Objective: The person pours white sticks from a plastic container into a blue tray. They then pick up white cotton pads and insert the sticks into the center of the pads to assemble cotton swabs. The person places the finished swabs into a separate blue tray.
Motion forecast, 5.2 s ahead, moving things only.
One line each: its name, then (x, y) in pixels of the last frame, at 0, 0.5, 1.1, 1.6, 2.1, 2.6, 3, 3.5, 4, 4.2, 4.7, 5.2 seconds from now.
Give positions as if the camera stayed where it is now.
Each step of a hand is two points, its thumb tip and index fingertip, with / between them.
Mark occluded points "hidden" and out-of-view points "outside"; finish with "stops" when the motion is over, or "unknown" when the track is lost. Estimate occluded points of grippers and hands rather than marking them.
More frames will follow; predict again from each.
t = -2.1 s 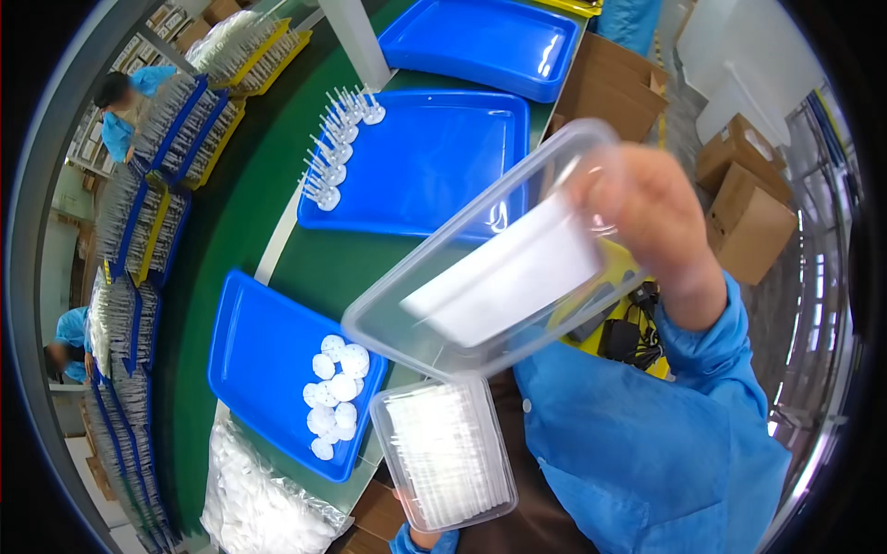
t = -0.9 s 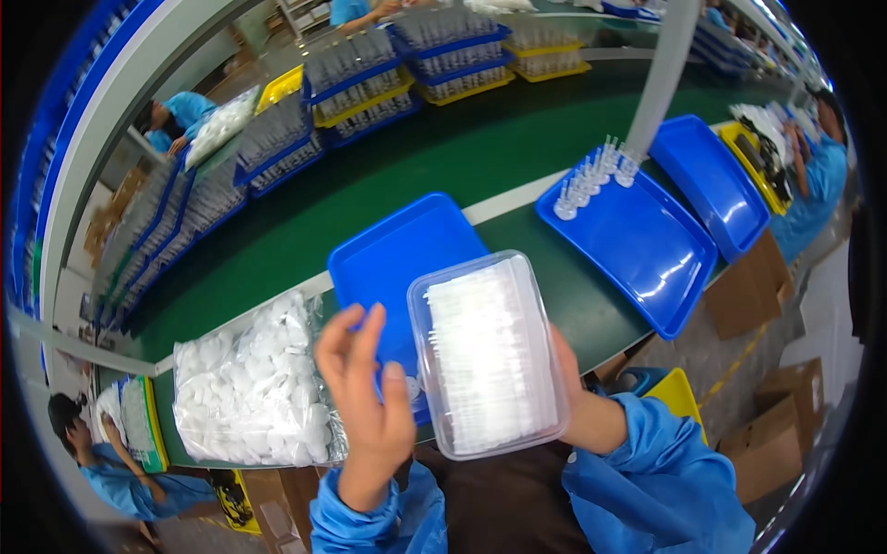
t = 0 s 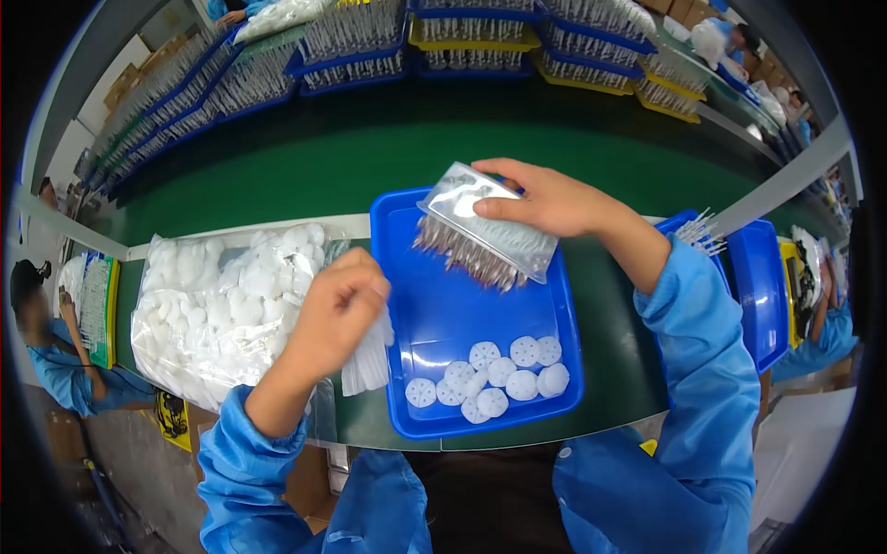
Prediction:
clear plastic container: (491, 222) (489, 214) (495, 210) (531, 170) (568, 184) (558, 208) (573, 211) (581, 193) (594, 223) (588, 267) (656, 456) hidden
thin white liner sheet: (367, 353) hidden hidden (366, 250) (337, 260) (364, 239) (357, 218) (392, 267) (701, 233) (611, 300) (654, 452) hidden
thin white liner sheet: hidden (485, 259) (487, 252) (450, 195) (324, 254) (361, 230) (385, 162) (594, 193) (622, 182) (605, 230) (655, 449) hidden
left hand: (389, 287)/(378, 303) (431, 271)/(438, 259) (441, 225)/(445, 211) (400, 173)/(405, 175) (346, 218)/(349, 195) (392, 205)/(401, 192) (375, 169)/(375, 167) (388, 235)/(395, 210) (627, 353)/(633, 235) (581, 382)/(609, 339) (555, 548)/(589, 548) (511, 505)/(542, 489)
right hand: (482, 208)/(482, 168) (483, 215)/(479, 155) (497, 203)/(492, 149) (527, 163)/(520, 126) (596, 150)/(567, 142) (574, 184)/(555, 165) (598, 183)/(572, 165) (639, 160)/(573, 154) (654, 208)/(567, 180) (654, 260)/(596, 229) (664, 439)/(676, 369) (650, 398)/(667, 382)

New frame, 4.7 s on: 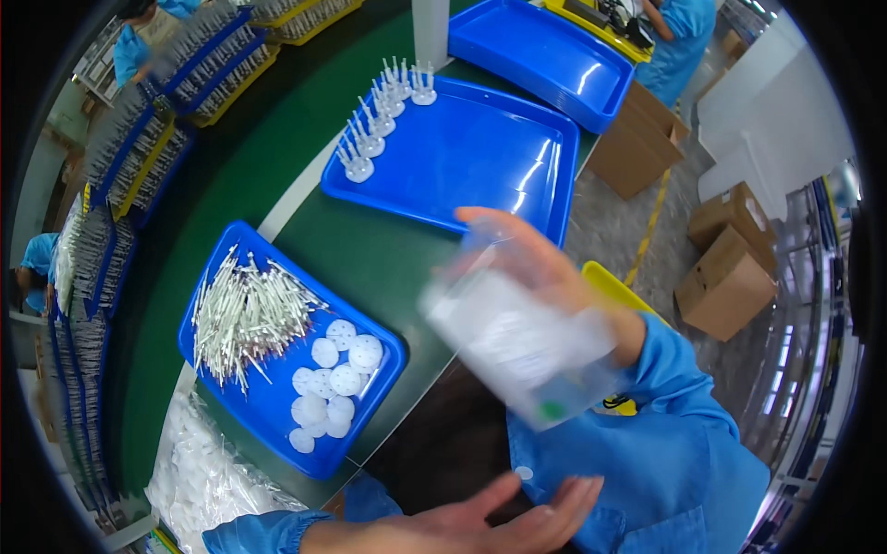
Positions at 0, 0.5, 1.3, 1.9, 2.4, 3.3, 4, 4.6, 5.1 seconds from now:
thin white stick: hidden hidden hidden hidden hidden (252, 213) (254, 301) (248, 334) (256, 324)
left hand: (503, 494)/(546, 469) (417, 487)/(428, 456) (285, 410)/(276, 384) (311, 420)/(291, 401) (283, 402)/(280, 385) (302, 360)/(294, 343) (233, 341)/(207, 324) (230, 357)/(205, 341) (240, 358)/(214, 332)
right hand: (498, 314)/(454, 230) (541, 232)/(544, 204) (346, 321)/(332, 313) (293, 351)/(275, 339) (250, 241)/(242, 244) (258, 223)/(252, 217) (259, 302)/(252, 296) (255, 341)/(233, 337) (250, 346)/(246, 333)

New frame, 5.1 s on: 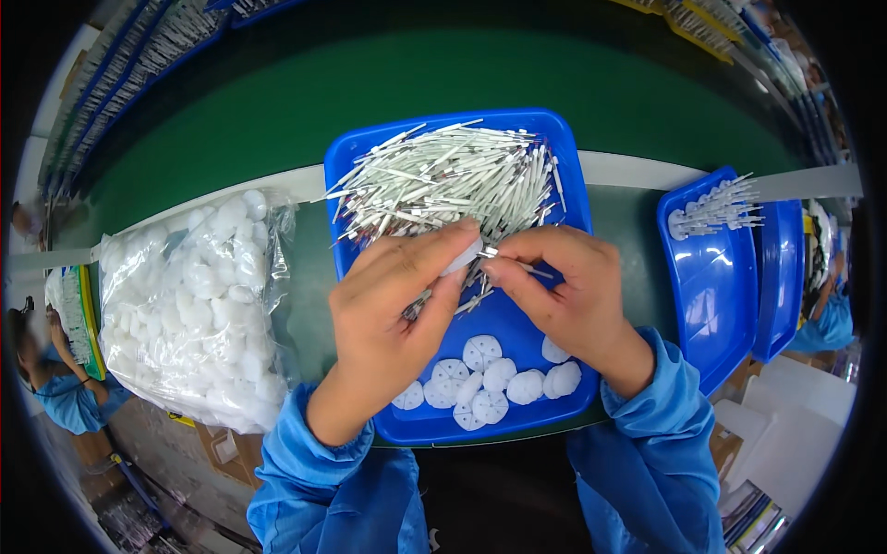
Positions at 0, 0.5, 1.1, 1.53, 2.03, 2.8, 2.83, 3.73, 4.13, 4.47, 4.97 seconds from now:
round white perforated pad: (462, 258) (469, 260) (472, 285) (483, 286) (484, 293) (497, 299) (500, 302) (447, 265) (439, 263) (440, 259) (462, 270)
small bunch of white sticks: (417, 305) (432, 300) (437, 311) hidden hidden (444, 297) (444, 297) (408, 304) (400, 304) (401, 297) (415, 306)
thin white stick: (521, 265) (517, 261) hidden hidden hidden hidden hidden (486, 322) (483, 311) (479, 293) (487, 290)
thin white stick: hidden hidden hidden hidden hidden hidden hidden (562, 274) (501, 275) (485, 268) (488, 262)
left hand: (451, 270)/(472, 225) (469, 290)/(471, 229) (474, 300)/(476, 254) (485, 308)/(494, 252) (484, 307)/(490, 261) (493, 319)/(502, 271) (495, 326)/(502, 275) (452, 281)/(456, 228) (445, 278)/(439, 231) (436, 272)/(442, 236) (447, 283)/(466, 240)
right hand: (481, 272)/(493, 256) (490, 273)/(496, 252) (493, 292)/(485, 247) (507, 289)/(500, 259) (496, 305)/(497, 257) (513, 278)/(510, 263) (519, 271)/(515, 260) (534, 291)/(535, 271) (494, 285)/(489, 269) (489, 286)/(488, 271) (485, 277)/(495, 270)

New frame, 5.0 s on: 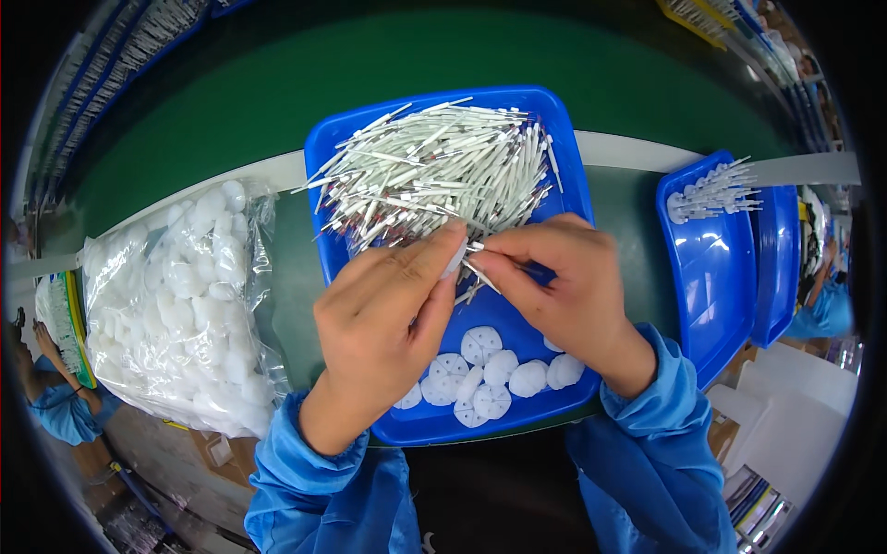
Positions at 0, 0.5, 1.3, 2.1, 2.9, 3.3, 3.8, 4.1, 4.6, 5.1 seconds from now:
round white perforated pad: (455, 256) (448, 264) (479, 283) (486, 284) (431, 254) (424, 244) (437, 241) (457, 257) (450, 274) (473, 286)
small bunch of white sticks: (405, 297) (421, 305) (407, 289) (397, 293) (386, 299) (381, 294) (396, 298) hidden hidden hidden
thin white stick: (482, 277) hidden hidden hidden (446, 317) (457, 300) (459, 291) (474, 305) hidden hidden
thin white stick: (482, 248) (472, 251) hidden hidden (465, 304) (474, 286) (472, 274) hidden hidden hidden
left hand: (439, 271)/(458, 223) (449, 292)/(448, 233) (458, 301)/(482, 248) (469, 307)/(485, 250) (437, 267)/(439, 212) (425, 263)/(421, 208) (423, 263)/(432, 211) (433, 272)/(454, 226) (453, 305)/(450, 244) (465, 305)/(474, 254)
right hand: (479, 263)/(489, 256) (479, 266)/(490, 253) (487, 291)/(486, 239) (512, 273)/(509, 256) (493, 267)/(486, 251) (498, 271)/(489, 253) (488, 277)/(483, 251) (479, 272)/(489, 263) (474, 273)/(489, 263) (494, 297)/(488, 244)

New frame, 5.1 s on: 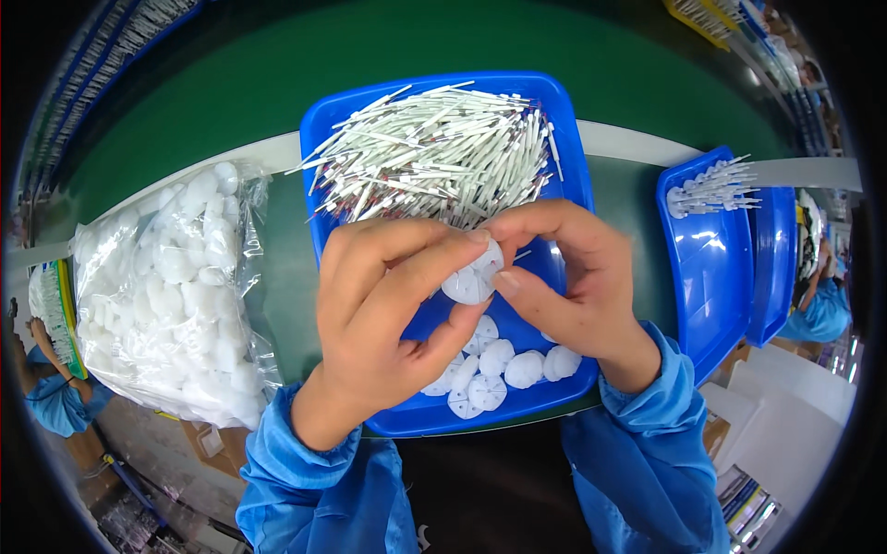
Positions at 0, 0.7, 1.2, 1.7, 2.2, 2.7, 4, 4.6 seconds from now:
round white perforated pad: (473, 271) (478, 269) (440, 265) (436, 246) (429, 244) (439, 234) (447, 262) (475, 273)
small bunch of white sticks: hidden hidden hidden (385, 291) (377, 285) (393, 286) (407, 292) hidden
thin white stick: hidden hidden (439, 328) (438, 323) (434, 320) (458, 296) hidden hidden
thin white stick: hidden hidden (460, 316) (455, 310) (448, 304) (463, 288) hidden hidden
thin white stick: hidden hidden (471, 307) (473, 301) (469, 300) (480, 275) hidden hidden
thin white stick: hidden hidden hidden (497, 229) (485, 253) (480, 248) hidden hidden
left hand: (464, 291)/(475, 238) (457, 289)/(485, 232) (449, 282)/(461, 230) (434, 254)/(447, 211) (427, 258)/(434, 216) (432, 261)/(440, 213) (453, 291)/(455, 223) (457, 297)/(473, 233)
right hand: (494, 284)/(489, 229) (496, 286)/(496, 233) (525, 280)/(511, 266) (508, 262)/(511, 243) (484, 262)/(484, 233) (488, 270)/(485, 251) (492, 270)/(489, 213) (500, 286)/(491, 240)

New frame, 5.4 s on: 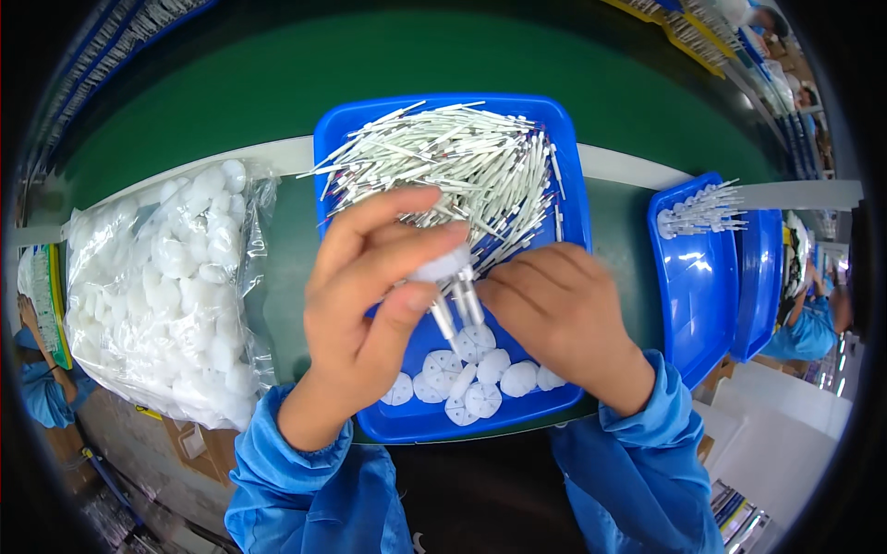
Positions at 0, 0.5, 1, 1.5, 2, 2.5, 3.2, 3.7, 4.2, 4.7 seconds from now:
round white perforated pad: (441, 263) (449, 263) (447, 248) (437, 242) (445, 247) (453, 257) (464, 257) (455, 268) (463, 280) (486, 296)
small bunch of white sticks: hidden (402, 301) (389, 295) (391, 291) (399, 294) (413, 293) hidden hidden (427, 295) hidden
thin white stick: (471, 299) (500, 304) (494, 298) (482, 278) (480, 290) hidden hidden hidden hidden hidden
thin white stick: hidden (513, 280) (513, 272) (518, 273) (482, 267) (484, 266) (485, 261) (477, 262) (499, 278) hidden
left hand: (433, 282)/(453, 233) (428, 282)/(465, 225) (433, 269)/(437, 215) (431, 271)/(442, 219) (425, 277)/(447, 228) (433, 276)/(460, 228) (437, 275)/(468, 236) (436, 293)/(458, 247) (464, 310)/(469, 243) (471, 317)/(502, 264)
right hand: (507, 307)/(498, 291) (503, 287)/(501, 266) (508, 281)/(509, 260) (502, 275)/(504, 260) (498, 281)/(492, 267) (491, 282)/(495, 261) (482, 279)/(497, 272) (485, 280)/(499, 266) (496, 296)/(511, 265) (506, 305)/(509, 268)

